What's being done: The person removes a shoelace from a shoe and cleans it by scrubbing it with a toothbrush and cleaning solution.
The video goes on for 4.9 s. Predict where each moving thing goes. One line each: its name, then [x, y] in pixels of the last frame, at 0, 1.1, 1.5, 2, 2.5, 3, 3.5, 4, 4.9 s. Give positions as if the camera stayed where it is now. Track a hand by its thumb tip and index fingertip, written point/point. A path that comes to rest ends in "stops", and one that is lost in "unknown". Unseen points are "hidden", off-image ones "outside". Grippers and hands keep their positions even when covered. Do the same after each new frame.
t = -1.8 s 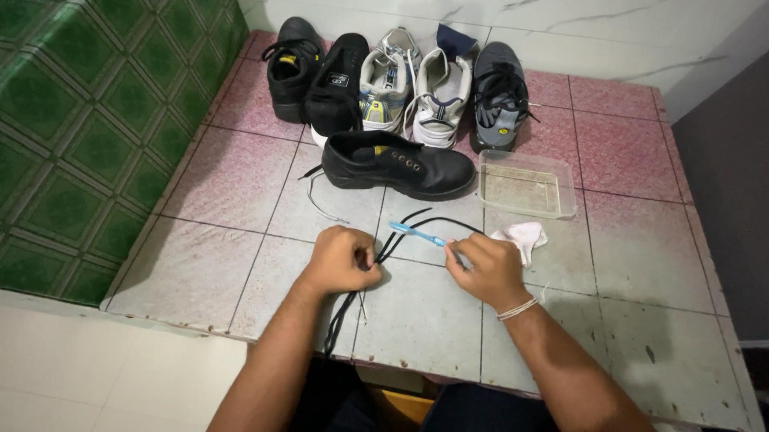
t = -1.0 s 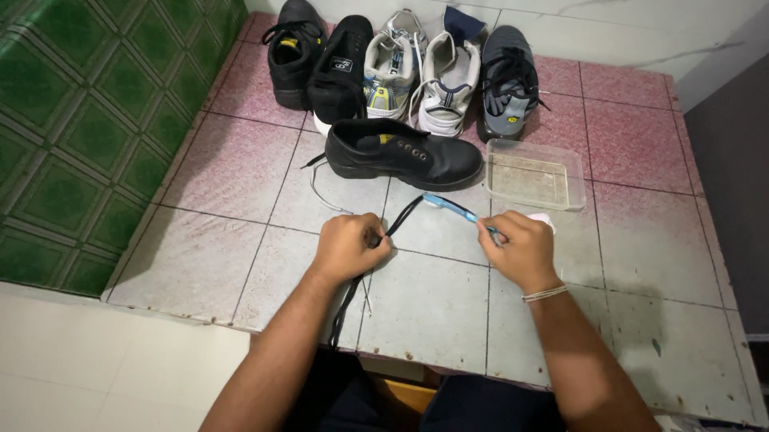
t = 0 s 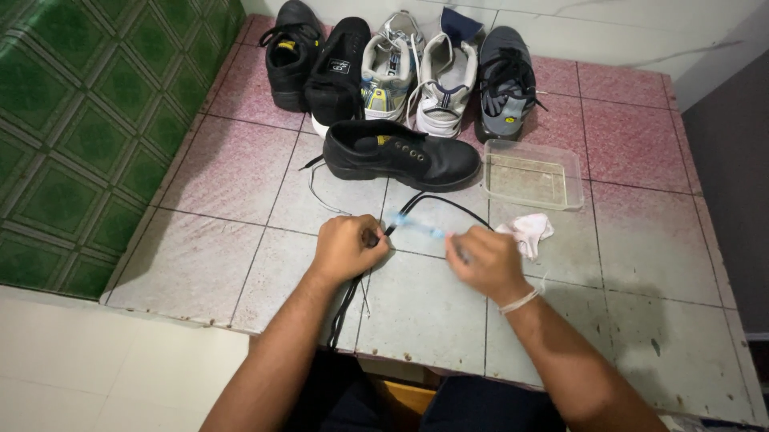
blue toothbrush: [437, 234] [439, 226] [432, 231] [431, 229] [444, 217] [438, 224] [433, 227] [433, 227] [437, 223]
left hand: [384, 240]/[377, 238] [389, 234]/[377, 232] [386, 240]/[376, 242] [388, 231]/[379, 229] [383, 238]/[376, 238] [384, 242]/[377, 242] [385, 245]/[373, 242] [381, 238]/[375, 237] [375, 256]/[371, 256]

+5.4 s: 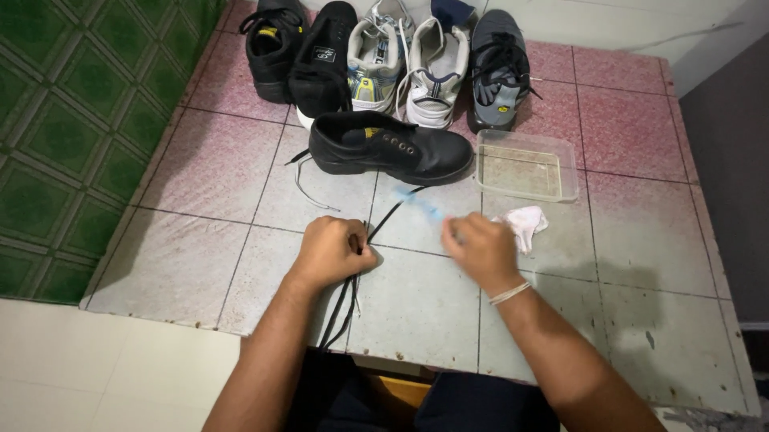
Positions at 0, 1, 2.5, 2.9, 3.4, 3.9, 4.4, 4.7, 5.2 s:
blue toothbrush: [435, 214] [476, 239] [465, 201] stops
black shoelace: [364, 245] [355, 245] [363, 245] [360, 261] [386, 237] [414, 249] [378, 229] [366, 228] [371, 214]
left hand: [366, 252]/[363, 252] [363, 248]/[354, 243] [376, 236]/[373, 232] [380, 235]/[380, 208] [423, 139]/[420, 107] [437, 226]/[424, 204] [378, 200]/[372, 204] [360, 196]/[355, 203] [361, 190]/[361, 199]
right hand: [449, 220]/[452, 230] [496, 243]/[498, 238] [376, 233]/[368, 222] [409, 201]/[408, 199] [404, 219]/[404, 201] [458, 172]/[447, 168] [427, 195]/[420, 199] [396, 230]/[404, 243] [405, 204]/[395, 206]

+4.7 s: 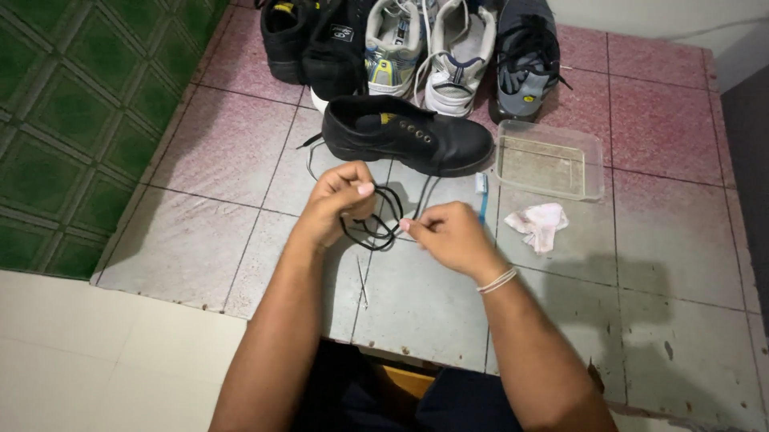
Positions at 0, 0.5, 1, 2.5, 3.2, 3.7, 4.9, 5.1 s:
black shoelace: [377, 220] [384, 206] [389, 176] [387, 211] [386, 210] [405, 212] [386, 203] [383, 201]
left hand: [372, 187]/[368, 194] [374, 180]/[374, 189] [306, 147]/[302, 144] [243, 182]/[299, 145] [325, 164]/[323, 165] [407, 219]/[412, 217] [329, 157]/[340, 162] [330, 160]/[339, 163]
right hand: [408, 223]/[416, 237] [419, 197]/[409, 199] [463, 195]/[444, 195] [397, 221]/[386, 225] [438, 189]/[430, 193] [416, 204]/[409, 206] [394, 212]/[388, 226] [393, 211]/[385, 229]

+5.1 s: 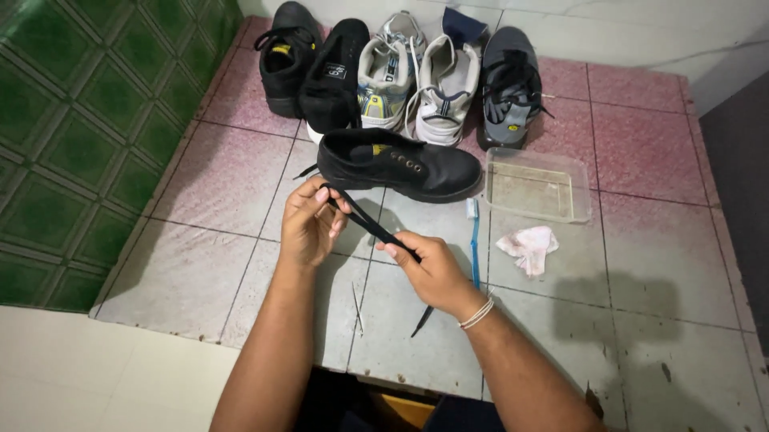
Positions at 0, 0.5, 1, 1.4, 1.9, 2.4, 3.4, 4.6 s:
black shoelace: [376, 229] [376, 223] [375, 225] [373, 221] [387, 226] [379, 221] [359, 237] [330, 189]
left hand: [325, 190]/[333, 193] [319, 186]/[327, 189] [318, 183]/[326, 189] [337, 198]/[346, 196] [375, 232]/[380, 209] [352, 187]/[371, 197] [300, 178]/[299, 195] [308, 182]/[307, 183]
right hand: [385, 238]/[378, 256] [396, 240]/[385, 256] [394, 236]/[383, 252] [399, 234]/[389, 254] [401, 235]/[398, 261] [402, 231]/[394, 255] [389, 251]/[370, 240] [416, 223]/[417, 205]

